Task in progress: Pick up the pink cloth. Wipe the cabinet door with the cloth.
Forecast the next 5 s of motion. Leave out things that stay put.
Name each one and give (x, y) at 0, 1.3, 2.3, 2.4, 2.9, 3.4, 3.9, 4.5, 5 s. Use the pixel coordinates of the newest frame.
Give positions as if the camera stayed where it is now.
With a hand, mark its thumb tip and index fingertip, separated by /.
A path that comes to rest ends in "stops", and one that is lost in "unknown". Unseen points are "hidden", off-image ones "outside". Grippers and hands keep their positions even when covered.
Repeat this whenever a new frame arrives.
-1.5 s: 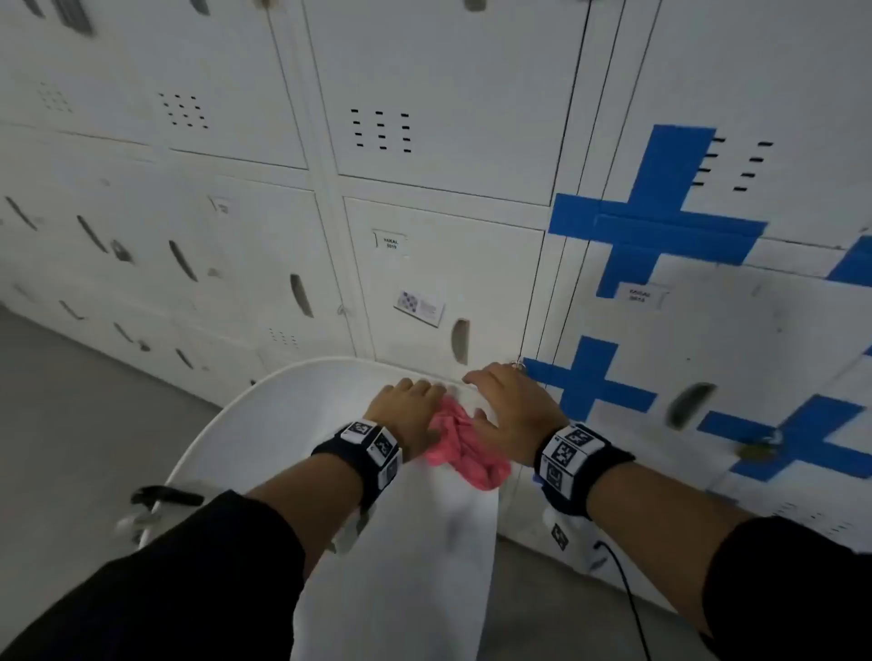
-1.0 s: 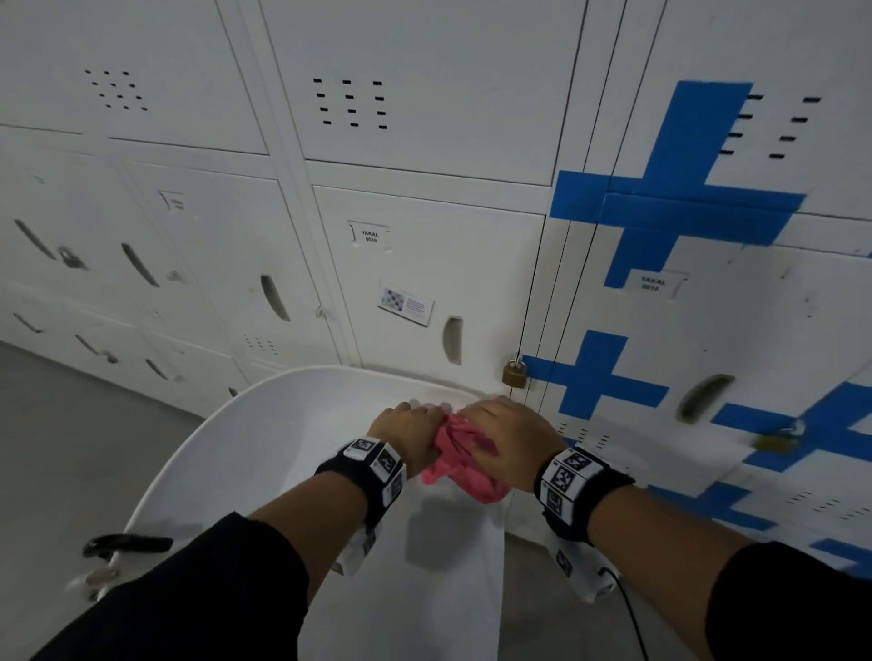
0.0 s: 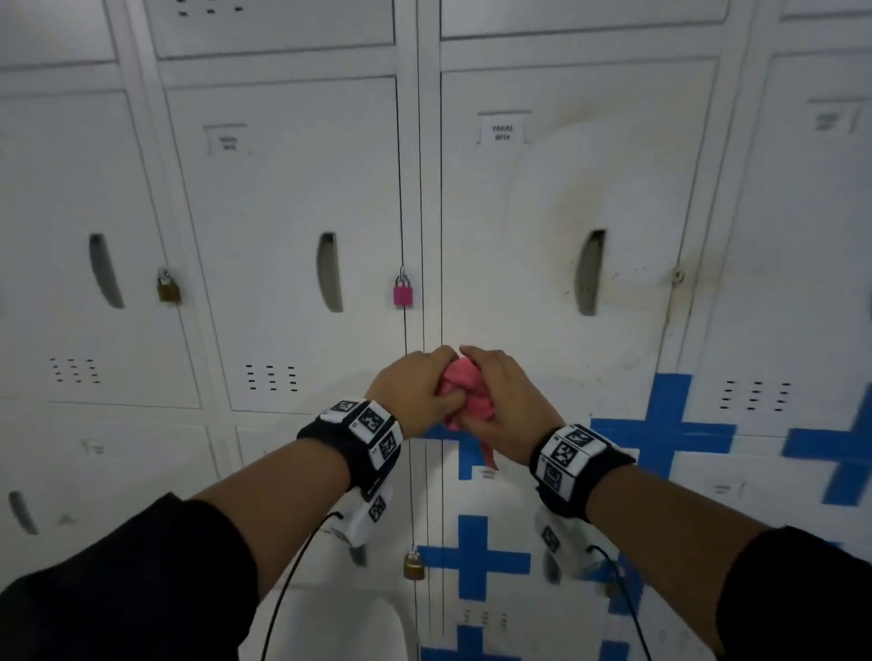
pink cloth: (467, 388) (654, 199) (645, 184) (631, 178) (613, 233) (617, 170) (584, 253) (568, 229) (594, 203)
left hand: (463, 390)/(453, 381) (521, 317)/(484, 234) (540, 349)/(501, 249) (540, 348)/(499, 250) (535, 312)/(501, 251) (522, 314)/(500, 254) stops
right hand: (453, 413)/(461, 350) (651, 199)/(671, 149) (654, 187)/(650, 149) (638, 183)/(628, 140) (616, 258)/(611, 218) (627, 174)/(616, 132) (570, 282)/(557, 261) (560, 239)/(540, 231) (594, 217)/(575, 203)

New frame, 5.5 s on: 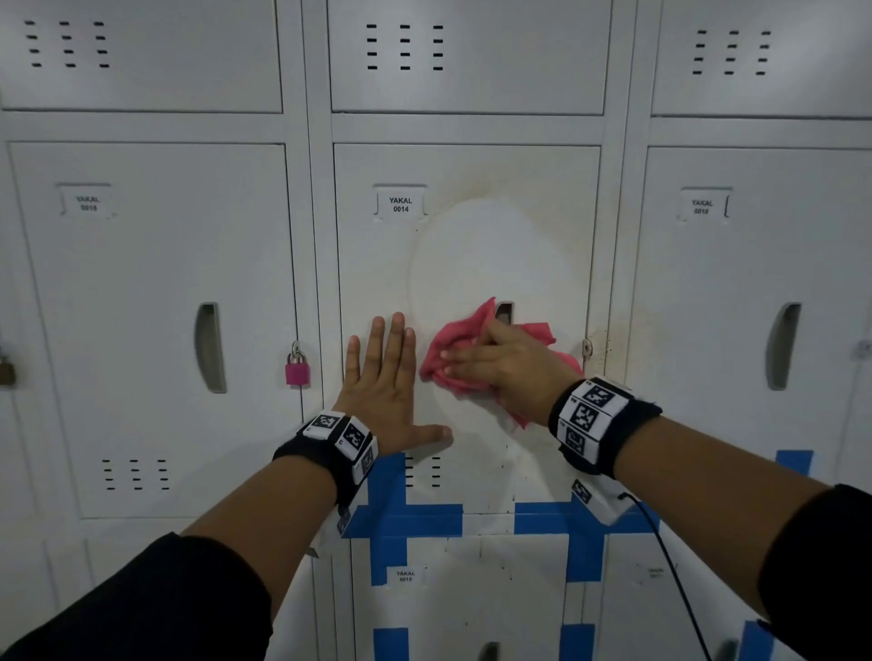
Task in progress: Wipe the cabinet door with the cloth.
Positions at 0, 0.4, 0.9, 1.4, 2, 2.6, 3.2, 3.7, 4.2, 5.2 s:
pink cloth: (477, 348) (507, 328) (530, 309) (525, 373) (536, 365) (503, 399) (495, 350) (527, 322) (482, 371) (517, 382)
left hand: (457, 426)/(403, 327) (448, 425)/(404, 326) (444, 429)/(407, 327) (433, 394)/(405, 328) stops
right hand: (459, 388)/(443, 374) (499, 352)/(484, 344) (541, 336)/(528, 290) (535, 395)/(522, 353) (531, 388)/(544, 342) (511, 400)/(504, 367) (493, 375)/(474, 340) (545, 318)/(525, 278) (483, 400)/(459, 373) (514, 413)/(523, 352)

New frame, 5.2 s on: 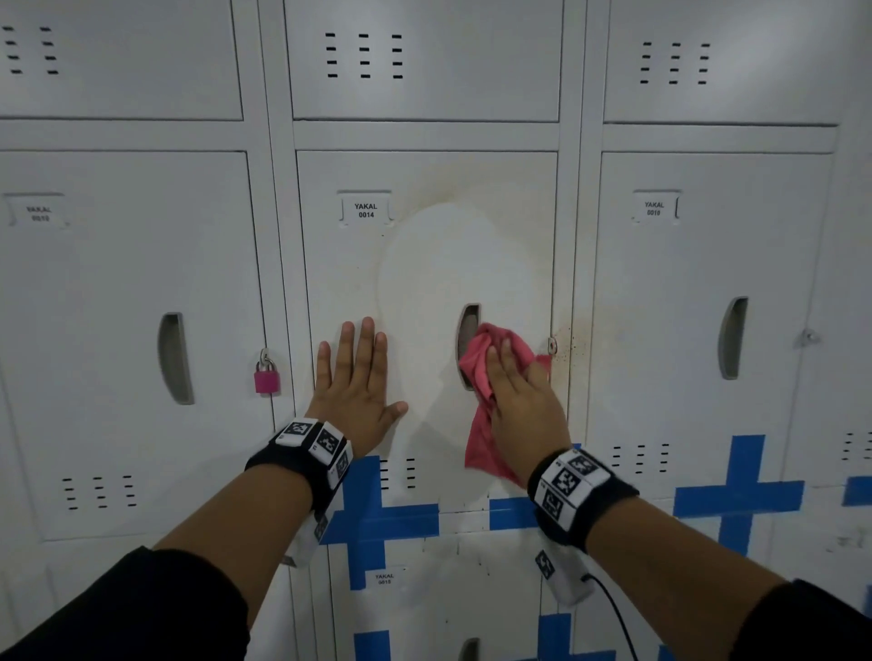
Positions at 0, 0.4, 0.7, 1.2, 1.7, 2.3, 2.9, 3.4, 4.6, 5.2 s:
pink cloth: (486, 382) (474, 367) (457, 329) (457, 387) (493, 308) (462, 389) (447, 310) (479, 393) (474, 353) (447, 370)
left hand: (406, 394)/(374, 333) (407, 396)/(374, 333) (404, 397)/(374, 334) (405, 397)/(374, 333) (406, 397)/(374, 333) (408, 442)/(375, 334) (404, 439)/(376, 331) (405, 424)/(374, 335) (417, 416)/(398, 304) (419, 417)/(400, 304)
right hand: (485, 412)/(491, 352) (486, 371)/(481, 324) (459, 351)/(463, 294) (451, 406)/(460, 353) (503, 306)/(493, 259) (458, 428)/(427, 403) (430, 334)/(428, 285) (468, 428)/(450, 414) (472, 363)/(478, 317) (446, 371)/(458, 333)

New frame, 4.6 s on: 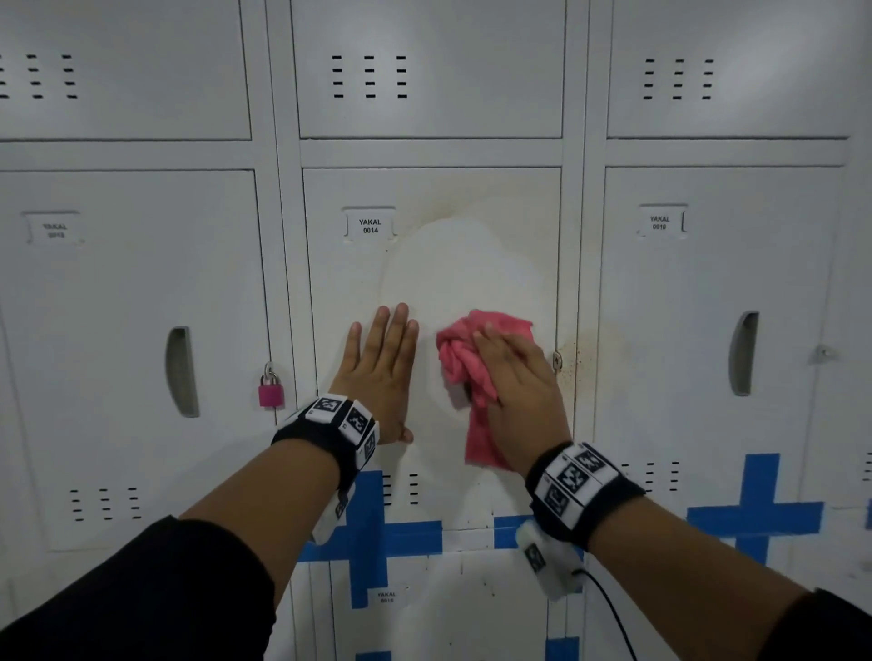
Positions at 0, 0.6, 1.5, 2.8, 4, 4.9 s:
pink cloth: (477, 368) (450, 385) (451, 370) (456, 396) (452, 377) (472, 394)
right hand: (476, 378)/(481, 332) (450, 386)/(461, 347) (448, 370)/(468, 331) (463, 401)/(467, 371) (453, 379)/(460, 345) (482, 374)/(476, 359)

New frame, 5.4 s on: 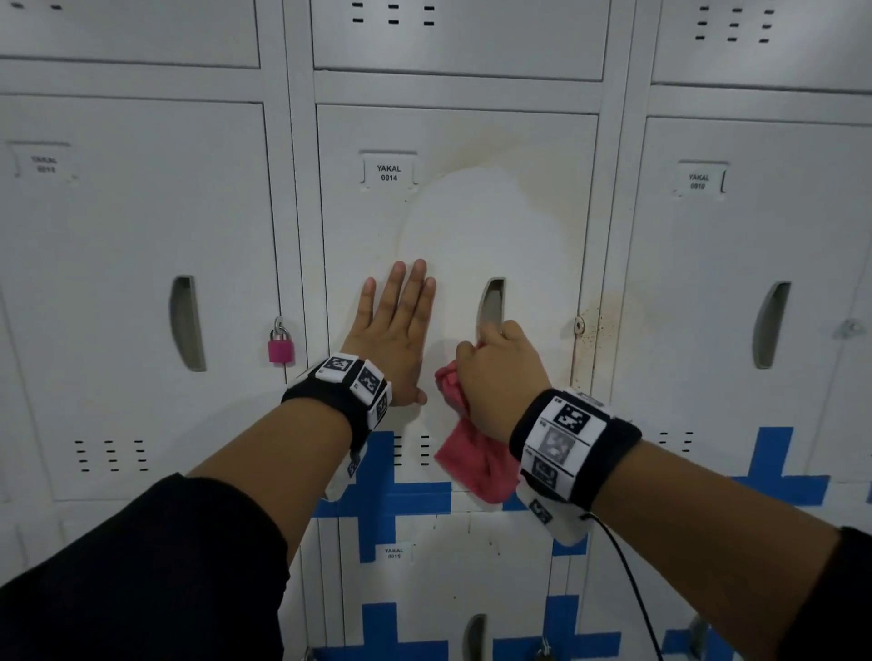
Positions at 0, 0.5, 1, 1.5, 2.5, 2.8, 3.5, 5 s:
pink cloth: (471, 436) (485, 382) (474, 421) (536, 328) (471, 424) (506, 282) (509, 363) (463, 335)
left hand: (434, 395)/(420, 277) (434, 394)/(422, 276) (437, 388)/(422, 277) (433, 399)/(421, 277) (431, 398)/(425, 277) (416, 376)/(424, 277) (408, 381)/(423, 277) (424, 377)/(426, 279)
right hand: (465, 387)/(473, 371) (498, 333)/(497, 343) (479, 389)/(482, 372) (557, 297)/(551, 277) (469, 409)/(466, 389) (516, 272)/(517, 237) (499, 392)/(494, 379) (480, 316)/(479, 271)

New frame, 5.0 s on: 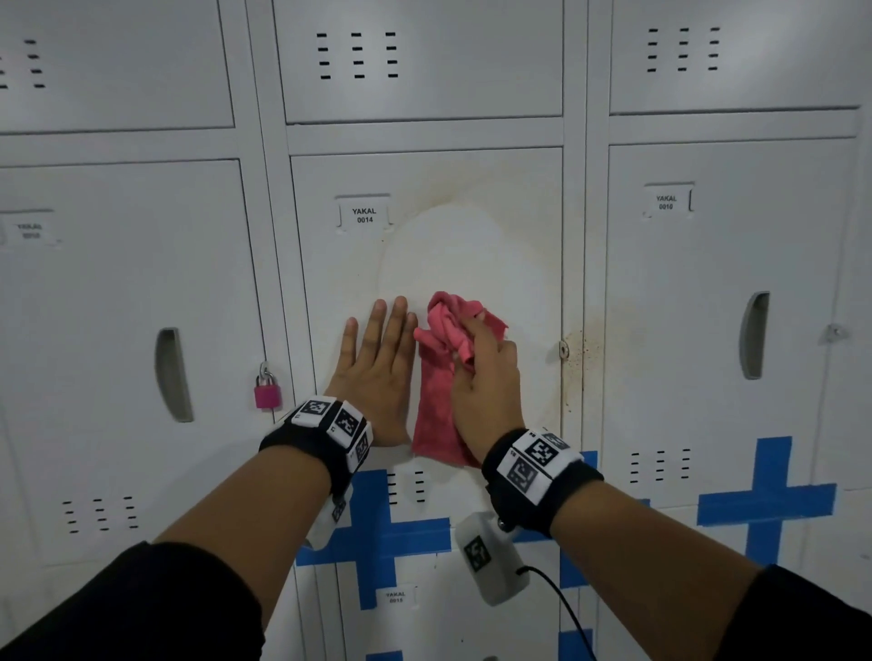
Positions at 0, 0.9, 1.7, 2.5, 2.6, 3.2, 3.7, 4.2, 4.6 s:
pink cloth: (447, 368) (494, 328) (471, 463) (434, 352) (442, 382) (507, 318) (486, 435) (476, 335) (466, 400)
left hand: (414, 411)/(408, 314) (411, 421)/(404, 314) (390, 420)/(403, 316) (384, 417)/(382, 315) (381, 426)/(384, 319) (387, 431)/(392, 321) (384, 430)/(391, 321) (390, 441)/(389, 319) (383, 430)/(392, 320)
right hand: (463, 348)/(458, 304) (512, 306)/(493, 270) (484, 465)/(483, 415) (427, 392)/(396, 359) (440, 425)/(408, 401) (515, 308)/(506, 264) (491, 445)/(498, 394) (482, 333)/(480, 287) (478, 454)/(468, 387)

